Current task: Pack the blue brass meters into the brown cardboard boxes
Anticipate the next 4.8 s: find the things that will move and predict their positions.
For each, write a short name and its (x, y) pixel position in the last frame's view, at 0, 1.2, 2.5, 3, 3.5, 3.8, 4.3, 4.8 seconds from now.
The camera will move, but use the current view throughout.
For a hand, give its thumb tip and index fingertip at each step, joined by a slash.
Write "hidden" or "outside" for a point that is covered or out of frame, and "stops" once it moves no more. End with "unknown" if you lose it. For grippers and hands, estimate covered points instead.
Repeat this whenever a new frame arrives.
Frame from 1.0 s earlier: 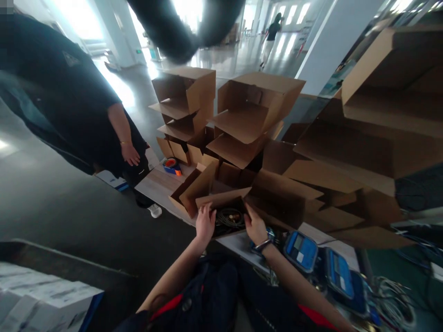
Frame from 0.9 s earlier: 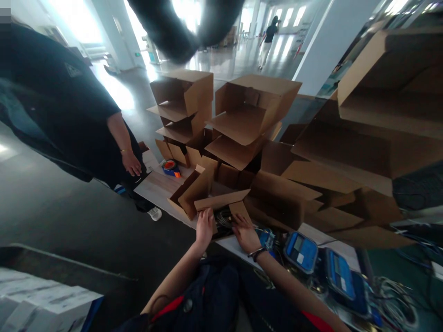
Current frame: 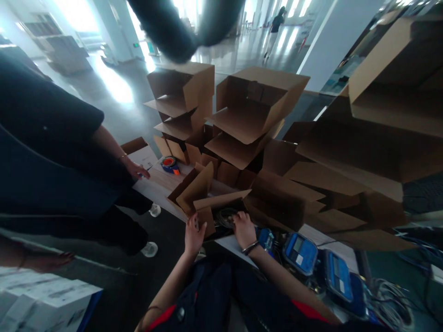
brown cardboard box: (221, 215) (226, 223) (219, 220) (196, 202) (169, 178) stops
brown cardboard box: (191, 191) (191, 191) (191, 191) (160, 171) (202, 193) (221, 202) (227, 196) (227, 196)
blue brass meter: (359, 295) (359, 295) (359, 295) (359, 295) (359, 295) (363, 286) (393, 300) outside
left hand: (203, 222)/(198, 213) (196, 222)/(203, 222) (176, 213)/(177, 207) (148, 202)/(154, 203) unknown
right hand: (234, 220)/(231, 220) (253, 216)/(250, 216) (233, 232)/(224, 215) (213, 202)/(202, 197) (292, 253)/(288, 243) (360, 283)/(375, 289) (414, 302)/(442, 315) outside

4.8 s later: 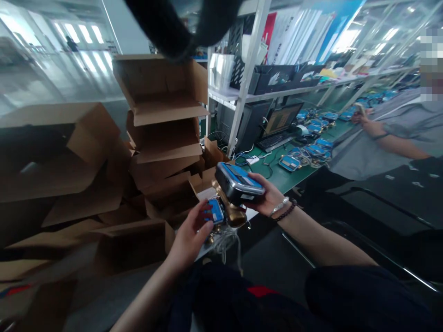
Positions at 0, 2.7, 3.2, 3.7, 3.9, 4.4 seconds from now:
brown cardboard box: (132, 247) (132, 247) (132, 247) (132, 247) (132, 247) (130, 263)
blue brass meter: (239, 184) (161, 206) (156, 240) (157, 223) (157, 216) (125, 275)
left hand: (211, 223)/(205, 203) (161, 304)/(160, 287) (97, 271)/(109, 253) (69, 287)/(107, 265) (87, 288)/(120, 267) (107, 272)/(111, 275)
right hand: (246, 175)/(241, 182) (159, 232)/(149, 233) unknown

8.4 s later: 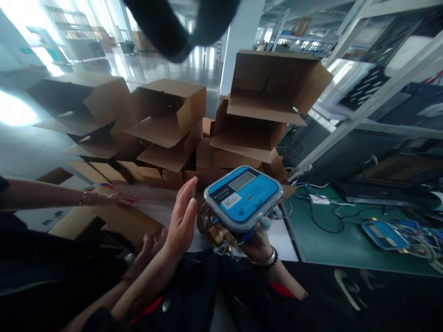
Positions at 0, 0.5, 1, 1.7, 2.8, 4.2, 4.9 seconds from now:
brown cardboard box: (206, 182) (206, 182) (203, 190) (183, 204) (191, 211) (187, 204) (185, 214)
blue brass meter: (244, 198) (261, 174) (255, 172) (215, 194) (192, 214) (190, 213) hidden
left hand: (197, 204)/(203, 186) (211, 218)/(225, 211) (200, 187)/(192, 179) (164, 217)/(168, 221) (134, 232)/(143, 230) (172, 211)/(169, 204) (187, 235)/(183, 207)
right hand: (237, 209)/(225, 209) (254, 184)/(241, 182) (251, 190)/(242, 188) (222, 205)/(227, 190) (185, 215)/(180, 215) (198, 206)/(200, 190) (205, 225)/(188, 201)

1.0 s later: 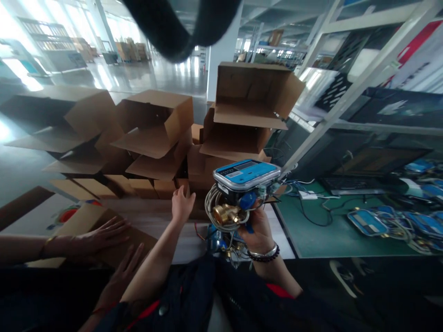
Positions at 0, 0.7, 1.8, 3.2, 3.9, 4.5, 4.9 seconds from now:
brown cardboard box: (197, 198) (178, 214) (187, 221) (182, 214) (181, 225) (182, 226) (177, 222)
blue brass meter: (246, 177) (208, 202) (188, 224) (186, 222) hidden hidden hidden
left hand: (193, 195)/(185, 188) (159, 231)/(163, 234) (127, 251)/(136, 247) (167, 223)/(163, 216) (185, 246)/(178, 217) (178, 243)/(178, 224) (208, 230)/(207, 213)
right hand: (243, 195)/(235, 193) (216, 213)/(220, 197) (180, 226)/(175, 226) (194, 214)/(194, 198) (202, 234)/(183, 211) (192, 238)/(187, 217) (242, 137)/(239, 120)

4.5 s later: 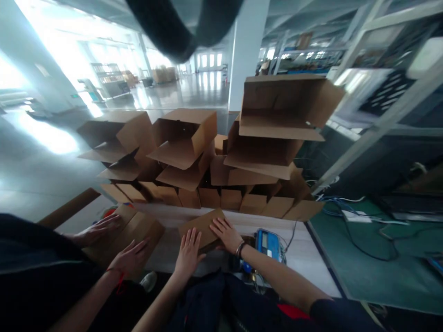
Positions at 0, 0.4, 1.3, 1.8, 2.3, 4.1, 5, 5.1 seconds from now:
brown cardboard box: (204, 232) (200, 228) (186, 222) (186, 222) (186, 222) hidden hidden hidden
brown cardboard box: (285, 106) (285, 106) (257, 188) (244, 227) hidden (200, 220) stops
blue brass meter: (268, 244) (268, 244) (268, 244) (268, 244) (266, 244) (282, 220) (313, 211) (319, 213)
left hand: (200, 249)/(200, 230) (230, 241)/(230, 222) (238, 215)/(237, 202) (226, 215)/(226, 213) unknown
right hand: (214, 247)/(209, 224) (270, 147)/(267, 130) unknown

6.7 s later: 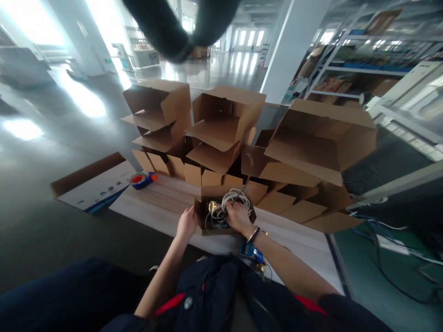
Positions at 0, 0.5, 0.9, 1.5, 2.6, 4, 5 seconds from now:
brown cardboard box: (223, 212) (224, 213) (226, 210) (227, 211) (223, 217) (173, 211) (164, 196)
brown cardboard box: (318, 138) (318, 138) (318, 138) (318, 138) (318, 138) (318, 138) outside
blue brass meter: (220, 213) (219, 220) (225, 219) (231, 219) hidden hidden hidden
left hand: (195, 213)/(200, 208) (194, 213)/(196, 206) (208, 202)/(204, 192) (221, 215)/(224, 212) (221, 230)/(221, 212) (190, 209)/(188, 198) (258, 247)/(262, 251)

